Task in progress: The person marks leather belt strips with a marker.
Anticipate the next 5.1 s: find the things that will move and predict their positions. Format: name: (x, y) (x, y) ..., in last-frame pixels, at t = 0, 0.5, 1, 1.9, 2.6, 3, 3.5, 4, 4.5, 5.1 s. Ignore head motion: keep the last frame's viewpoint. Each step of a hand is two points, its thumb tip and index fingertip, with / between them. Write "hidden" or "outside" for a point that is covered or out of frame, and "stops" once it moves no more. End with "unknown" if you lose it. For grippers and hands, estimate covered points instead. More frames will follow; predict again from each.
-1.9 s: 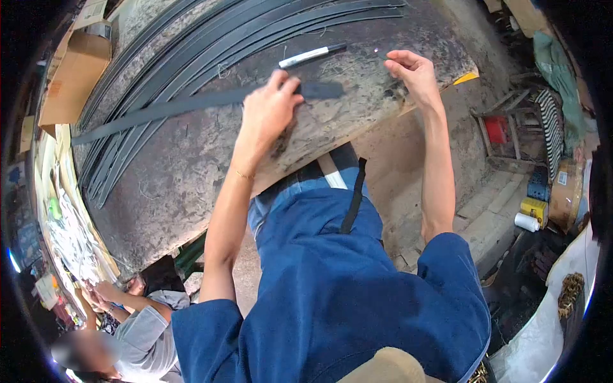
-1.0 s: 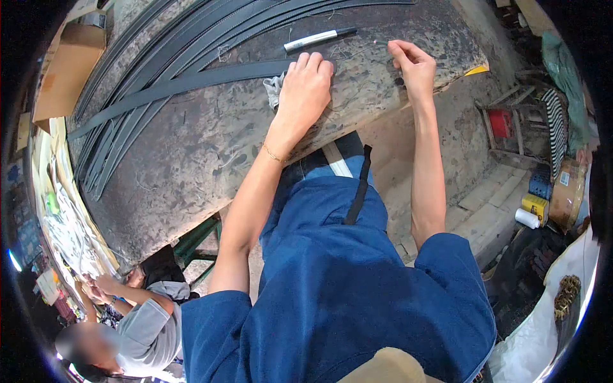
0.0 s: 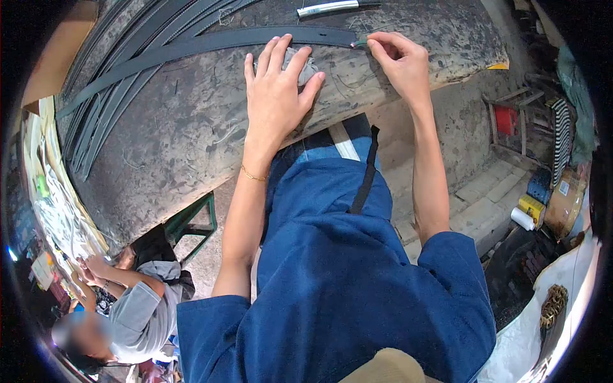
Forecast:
dark leather belt strip: (203, 43) (202, 44) (198, 44) (187, 46) (186, 48) (183, 50) (187, 48) (193, 45) (196, 45) (191, 46)
crumpled gray cloth: (301, 67) (302, 68) (302, 75) (342, 40) (333, 38) (326, 36) (300, 45) stops
small green stick with a bright tip: (361, 42) (362, 41) (370, 36) (427, 40) (467, 74) (461, 61) (361, 42) (389, 25) (381, 30) (361, 41)
right hand: (371, 41)/(371, 37) (372, 41)/(371, 36) (381, 36)/(379, 31) (438, 38)/(435, 34) (466, 84)/(467, 74) (462, 69)/(462, 60) (373, 39)/(368, 35) (397, 28)/(392, 20) (391, 31)/(386, 24) (371, 40)/(366, 35)

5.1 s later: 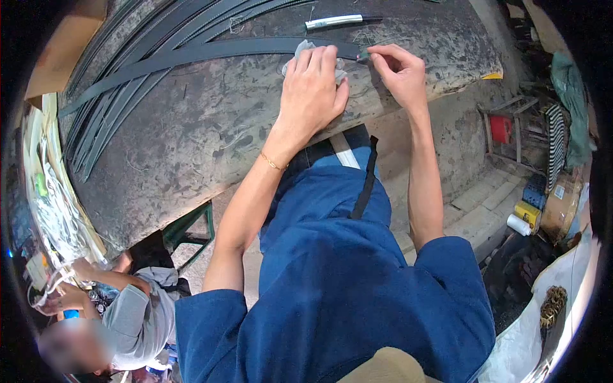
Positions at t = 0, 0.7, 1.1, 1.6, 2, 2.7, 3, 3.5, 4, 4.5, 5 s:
crumpled gray cloth: (310, 57) (322, 69) (321, 69) (322, 69) (322, 69) (332, 60) (352, 54) (334, 62) stops
small green stick with a bright tip: (364, 55) (364, 54) (361, 56) (364, 54) (362, 55) (384, 42) (399, 39) (394, 37) (388, 41) (385, 40) (368, 44)
left hand: (346, 77)/(335, 54) (331, 85)/(328, 73) (329, 85)/(328, 72) (330, 86)/(327, 73) (331, 86)/(328, 72) (337, 77)/(336, 63) (358, 72)/(357, 61) (344, 78)/(356, 57) (342, 79)/(357, 57) (345, 80)/(355, 57) (342, 76)/(346, 53)
right hand: (374, 53)/(369, 48) (373, 54)/(369, 49) (372, 54)/(367, 49) (373, 54)/(368, 48) (373, 54)/(369, 49) (391, 46)/(387, 39) (408, 42)/(404, 35) (402, 41)/(399, 33) (395, 42)/(391, 35) (391, 42)/(388, 36) (378, 44)/(376, 39)

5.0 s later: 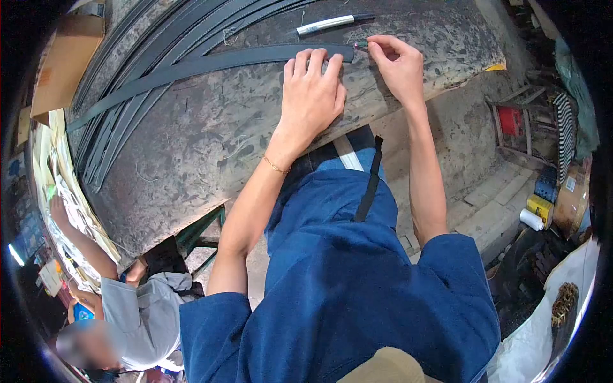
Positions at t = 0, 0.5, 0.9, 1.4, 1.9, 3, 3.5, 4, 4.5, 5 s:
crumpled gray cloth: (325, 66) (324, 66) (323, 66) (326, 68) (320, 76) (347, 53) (339, 57) (326, 51) (328, 50) (319, 43)
small green stick with a bright tip: (362, 44) (360, 45) (359, 45) (361, 43) (365, 40) (449, 74) (441, 62) (388, 35) stops
right hand: (372, 44)/(370, 38) (369, 44)/(367, 38) (369, 44)/(367, 39) (369, 43)/(367, 39) (372, 42)/(370, 36) (449, 87)/(446, 81) (445, 66)/(443, 60) (397, 38)/(395, 33) stops

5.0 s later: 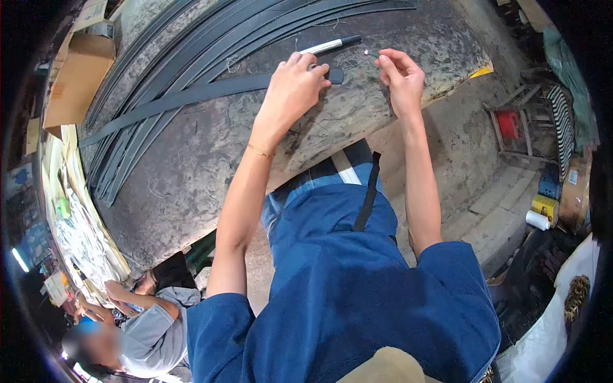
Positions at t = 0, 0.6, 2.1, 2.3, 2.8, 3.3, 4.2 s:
crumpled gray cloth: (311, 68) (312, 64) (306, 89) (306, 88) (307, 89) (309, 86) (313, 83)
small green stick with a bright tip: (374, 55) (368, 59) (347, 75) (348, 75) (349, 74) (349, 72) (345, 75)
left hand: (326, 80)/(324, 68) (326, 76)/(325, 69) (315, 106)/(311, 89) (316, 107)/(312, 90) (314, 103)/(312, 88) (315, 98)/(314, 86) (319, 96)/(318, 82)
right hand: (380, 56)/(378, 51) (377, 59)/(373, 53) (354, 72)/(352, 68) stops

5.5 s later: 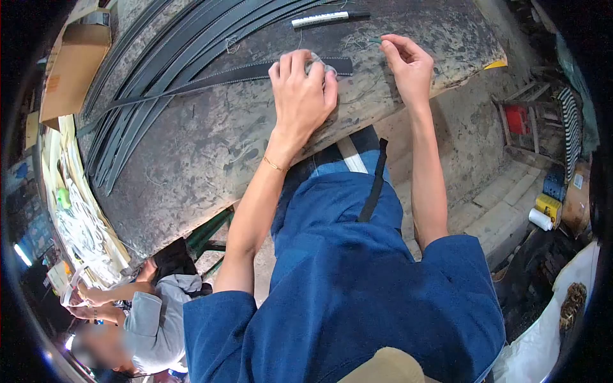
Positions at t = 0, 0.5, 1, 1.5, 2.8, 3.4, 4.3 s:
crumpled gray cloth: (318, 67) (325, 63) (329, 68) (327, 72) (327, 70) (327, 71) (352, 59)
small green stick with a bright tip: (376, 41) (372, 41) (356, 58) (354, 58) (353, 58) (354, 58) (382, 36)
left hand: (331, 73)/(322, 67) (331, 77)/(347, 55) (329, 82)/(326, 67) (327, 91)/(323, 74) (328, 91)/(324, 74) (327, 90)/(324, 74) (353, 73)/(348, 59)
right hand: (383, 43)/(381, 38) (379, 43)/(377, 37) (364, 55)/(362, 50) (363, 55)/(361, 50) (362, 54)/(361, 50) (363, 53)/(362, 49) (389, 41)/(388, 35)

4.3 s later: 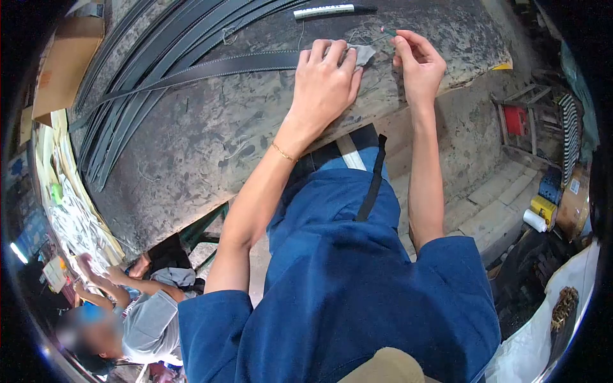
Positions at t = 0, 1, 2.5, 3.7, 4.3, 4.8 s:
dark leather belt strip: (211, 68) (196, 73) (208, 69) (205, 69) stops
crumpled gray cloth: (356, 55) (357, 56) (339, 69) (343, 73) stops
small green stick with a bright tip: (390, 32) (455, 74) (388, 36) (384, 39) stops
left hand: (357, 69)/(353, 54) (355, 72)/(347, 61) (335, 84)/(347, 59) (346, 78)/(348, 59) stops
right hand: (397, 37)/(396, 32) (461, 80)/(461, 74) (397, 39)/(391, 31) (393, 42)/(387, 34) stops

